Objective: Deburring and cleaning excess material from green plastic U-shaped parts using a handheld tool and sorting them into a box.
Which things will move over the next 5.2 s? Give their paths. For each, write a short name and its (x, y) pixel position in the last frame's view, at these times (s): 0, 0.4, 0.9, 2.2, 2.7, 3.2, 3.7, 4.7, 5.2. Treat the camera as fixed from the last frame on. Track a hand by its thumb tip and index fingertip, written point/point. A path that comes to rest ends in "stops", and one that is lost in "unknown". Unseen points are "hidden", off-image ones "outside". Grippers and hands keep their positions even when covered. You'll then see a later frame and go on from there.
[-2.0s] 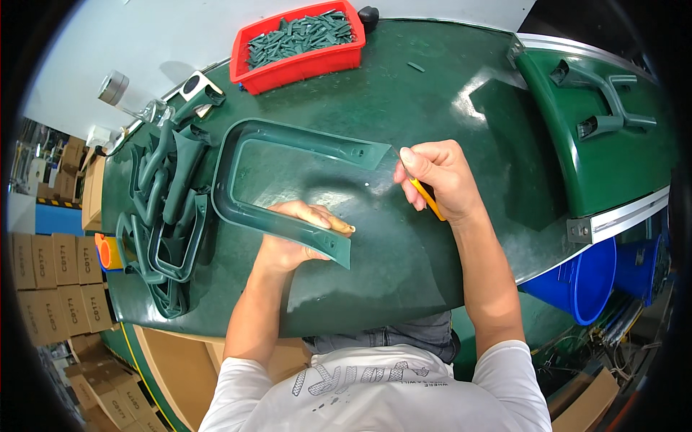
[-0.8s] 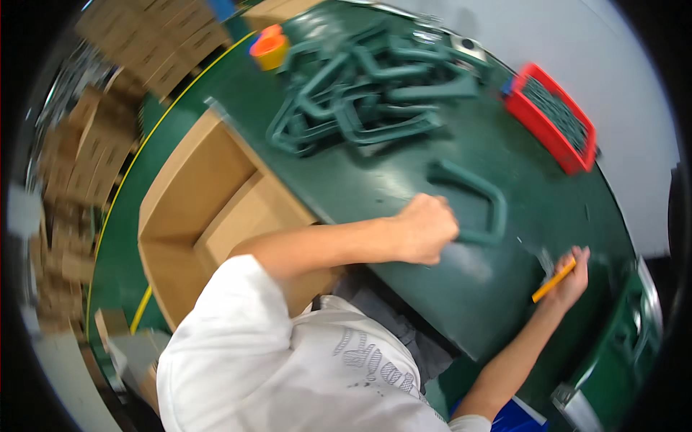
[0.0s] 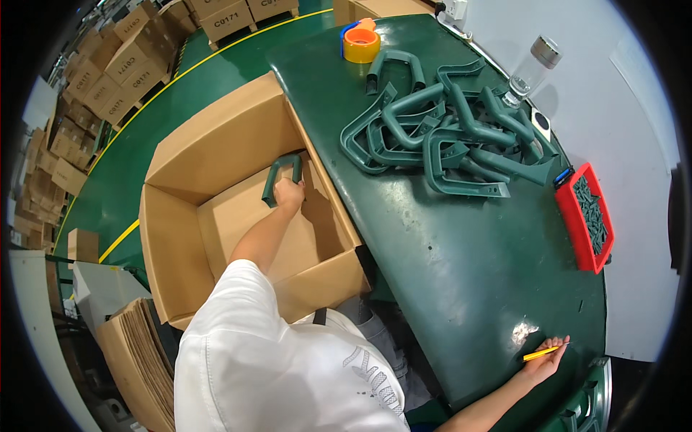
yellow utility knife: (543, 352) (539, 352) (533, 345) (533, 344) (534, 328) (530, 319) (533, 324) (566, 306) (537, 340)
green U-shaped plastic part: (506, 119) (506, 119) (506, 119) (563, 315) (533, 309) (536, 292) (550, 287) (509, 291) (496, 320)
left hand: (300, 181)/(292, 187) (290, 172)/(292, 167) (495, 115)/(495, 106) (547, 327)/(555, 303) (544, 262)/(535, 276) (546, 265)/(538, 273) (544, 292)/(538, 283) (541, 214)/(539, 241) (537, 274)/(550, 263)
right hand: (564, 345)/(567, 334) (563, 342)/(569, 330) (557, 330)/(561, 320) (548, 325)/(558, 316) (533, 308)/(545, 299) (533, 298)/(543, 291) (542, 300)/(542, 296) (569, 287)/(570, 281) (527, 317)/(536, 307)

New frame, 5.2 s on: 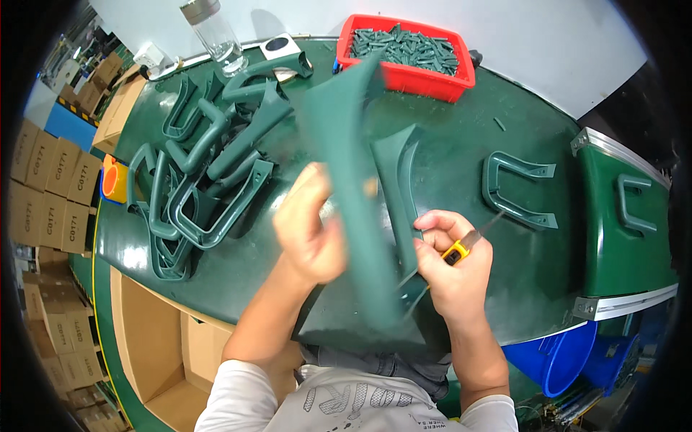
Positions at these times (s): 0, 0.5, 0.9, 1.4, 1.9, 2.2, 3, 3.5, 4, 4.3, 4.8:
yellow utility knife: (458, 251) (467, 227) (439, 218) (436, 220) (443, 228) (435, 229) (438, 216) (420, 233) (419, 246) (443, 229) (442, 222)
green U-shaped plastic part: (384, 281) (385, 111) (308, 98) (318, 104) (257, 102) (256, 101) (294, 116) (288, 105) (284, 104) (284, 106) (289, 107)
left hand: (358, 209)/(359, 180) (385, 189)/(377, 163) (376, 207)/(368, 174) (381, 214)/(372, 183) (361, 216)/(351, 171) (361, 220)/(352, 172) (381, 249)/(379, 202) (373, 239)/(370, 189) (370, 231)/(366, 184) (365, 210)/(358, 172) (367, 211)/(363, 176)
right hand: (416, 245)/(417, 221) (466, 186)/(445, 172) (424, 216)/(434, 213) (421, 214)/(429, 213) (425, 224)/(426, 225) (418, 229)/(422, 231) (422, 208)/(424, 212) (421, 228)/(415, 254) (403, 258)/(410, 273) (422, 233)/(426, 222) (425, 224)/(437, 213)

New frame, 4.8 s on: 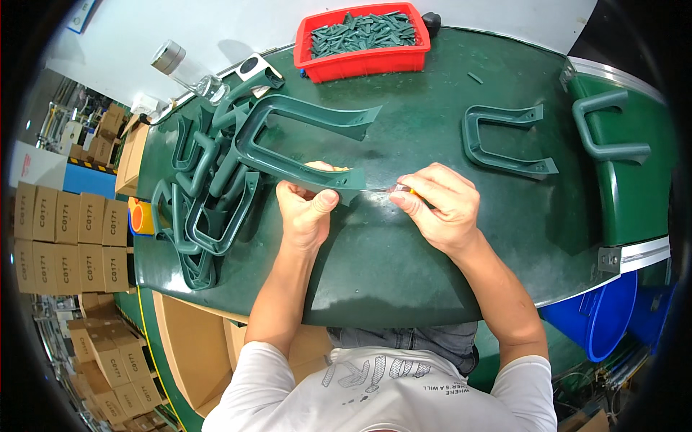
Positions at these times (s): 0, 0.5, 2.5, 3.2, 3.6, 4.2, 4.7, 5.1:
yellow utility knife: (411, 192) (420, 174) (453, 195) (462, 189) (478, 170) (486, 164) (444, 177) (518, 187)
green U-shaped plastic part: (249, 129) (258, 128) (268, 123) (307, 119) (133, 371) (225, 340) (227, 330) (227, 330)
left hand: (334, 197)/(331, 167) (339, 201)/(336, 169) (338, 240)/(341, 198) (380, 208)/(372, 185) (202, 323)/(186, 323) (245, 333)/(246, 332) (230, 326)/(218, 323) (179, 314)/(172, 306)
right hand: (394, 197)/(403, 185) (410, 172)/(423, 164) (445, 145)/(434, 182) (467, 135)/(451, 161) (478, 123)/(461, 138) (487, 118)/(469, 132) (431, 170)/(431, 165) (469, 163)/(487, 153)

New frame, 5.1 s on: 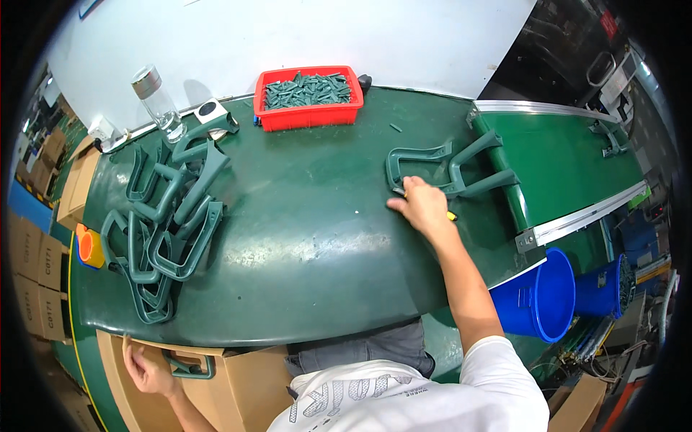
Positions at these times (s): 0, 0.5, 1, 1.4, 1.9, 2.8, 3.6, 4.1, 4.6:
yellow utility knife: (438, 211) (381, 251) (341, 219) (336, 213) (328, 252) (334, 261) (355, 218) stops
green U-shaped plastic part: (396, 170) (318, 271) (295, 232) (291, 227) (278, 194) (318, 211) (257, 166) (254, 163) (247, 163)
left hand: (137, 353)/(129, 343) (296, 202)/(304, 214) (249, 195)/(258, 198) (258, 204)/(259, 203) (279, 209)/(261, 203) (288, 203)/(279, 175) (309, 222)/(301, 207) stops
right hand: (397, 198)/(411, 188) (356, 267)/(346, 248) (318, 212)/(324, 190) (315, 188)/(316, 187) (309, 234)/(310, 242) (309, 212)/(303, 223) (329, 220)/(337, 215) (330, 219)/(339, 217) (335, 215)/(341, 214)

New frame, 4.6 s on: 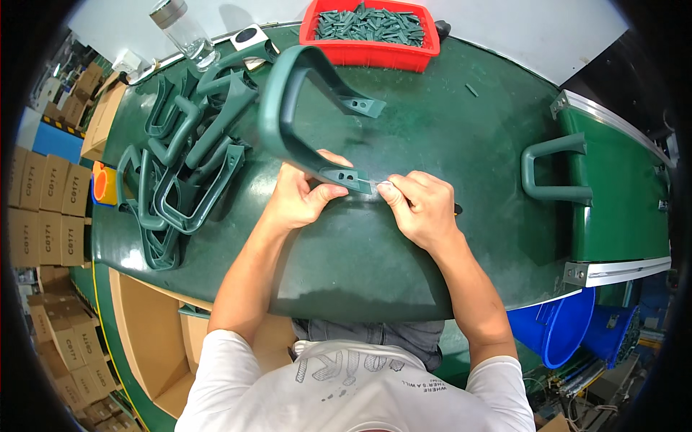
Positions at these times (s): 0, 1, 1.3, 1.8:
yellow utility knife: (411, 194) (435, 164) (445, 157) (451, 198)
green U-shaped plastic part: (278, 103) (267, 112) (275, 110) (268, 107)
left hand: (350, 192)/(347, 170) (354, 235)/(365, 198) (353, 240)/(367, 205) (342, 241)/(359, 204)
right hand: (386, 183)/(394, 183) (427, 153)/(429, 158) (439, 146)/(440, 153) (451, 147)/(435, 177)

